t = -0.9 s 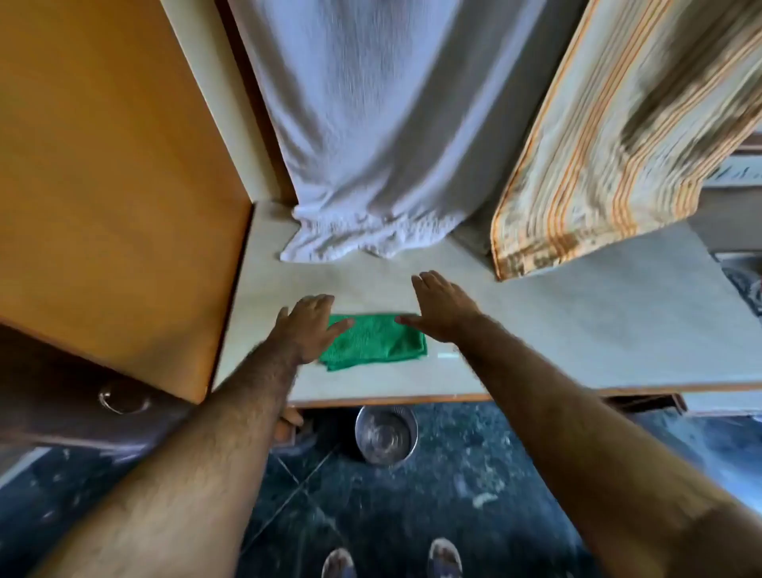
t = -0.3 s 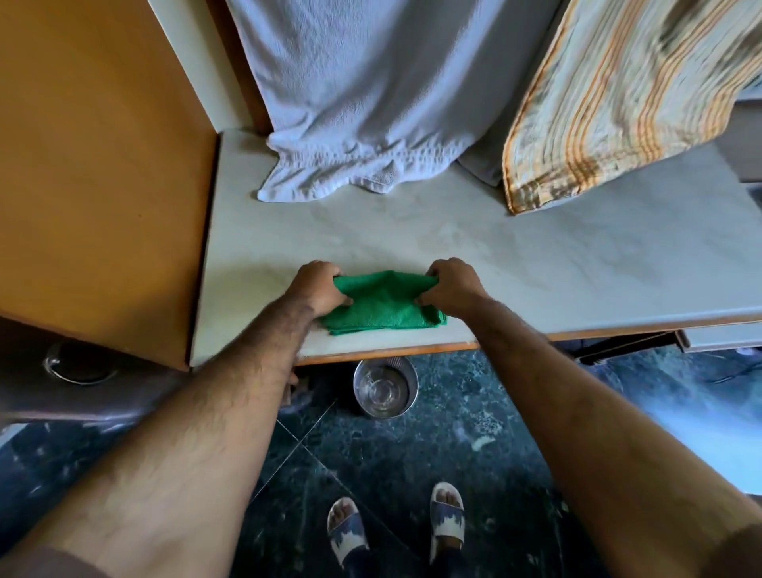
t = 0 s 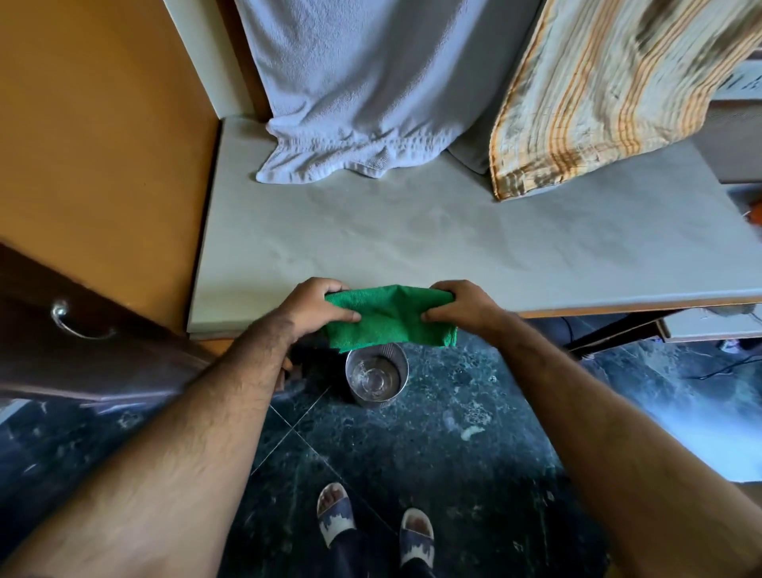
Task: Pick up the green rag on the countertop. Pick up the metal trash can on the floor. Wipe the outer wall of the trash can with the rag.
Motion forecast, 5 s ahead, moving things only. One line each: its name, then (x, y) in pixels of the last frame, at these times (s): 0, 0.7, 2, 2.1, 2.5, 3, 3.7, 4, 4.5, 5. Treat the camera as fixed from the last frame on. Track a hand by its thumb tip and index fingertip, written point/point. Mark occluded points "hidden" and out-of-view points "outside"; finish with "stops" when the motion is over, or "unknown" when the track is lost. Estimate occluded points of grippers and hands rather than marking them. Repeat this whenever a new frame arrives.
green rag: (391, 316) (348, 396) (357, 380) (352, 393) (373, 368) (372, 390) (368, 388) (388, 368) (369, 383) (359, 396)
perforated metal trash can: (376, 374) (376, 374) (373, 392) (376, 392) (383, 398) (388, 403) (385, 405) (389, 414) (386, 403) (388, 396)
left hand: (361, 321)/(353, 301) (338, 373)/(334, 379) (353, 367)/(355, 372) (348, 374)/(352, 383) (376, 353)/(379, 364) (372, 373)/(370, 379) (369, 372)/(369, 379) (392, 365)/(389, 360) (369, 363)/(372, 370) (357, 384)/(352, 389)
right hand: (426, 321)/(424, 306) (365, 405)/(354, 386) (373, 395)/(380, 385) (379, 397)/(383, 385) (397, 407)/(392, 397) (391, 390)/(395, 382) (386, 392)/(389, 388) (394, 398)/(391, 392) (396, 403)/(396, 395) (392, 383)/(400, 372)

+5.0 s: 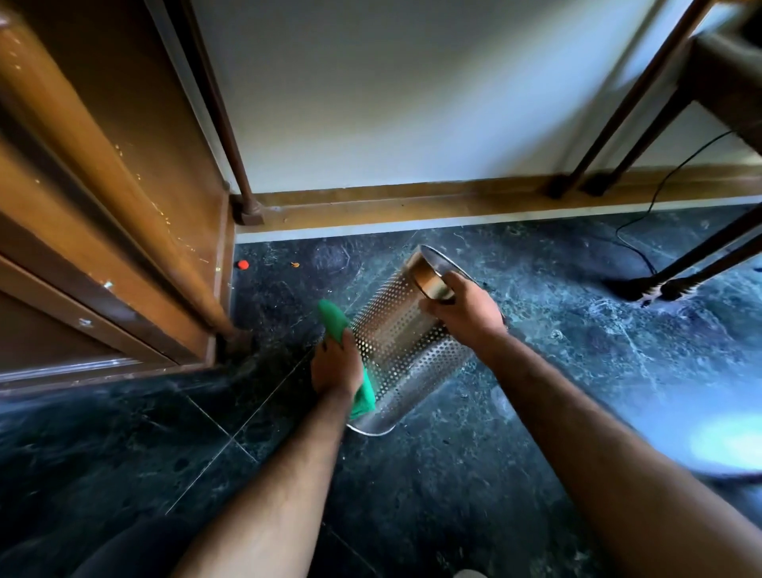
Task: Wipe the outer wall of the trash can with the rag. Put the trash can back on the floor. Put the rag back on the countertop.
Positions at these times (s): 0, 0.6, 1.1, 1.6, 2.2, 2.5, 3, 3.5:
green rag: (350, 355) (389, 333) (377, 293) (309, 332) (322, 310) (348, 254) outside hidden
perforated metal trash can: (408, 342) (426, 357) (414, 354) (399, 320) stops
left hand: (345, 329)/(337, 348) (395, 316)/(391, 327) (373, 259)/(378, 272) (296, 305)/(303, 309) (300, 284)/(311, 286) (318, 202)/(318, 233) outside/(398, 16) unknown
right hand: (419, 304)/(429, 285) (426, 305)/(443, 297) (408, 325)/(422, 312) (389, 345)/(389, 331) (363, 336)/(368, 306) (390, 276)/(368, 248) unknown

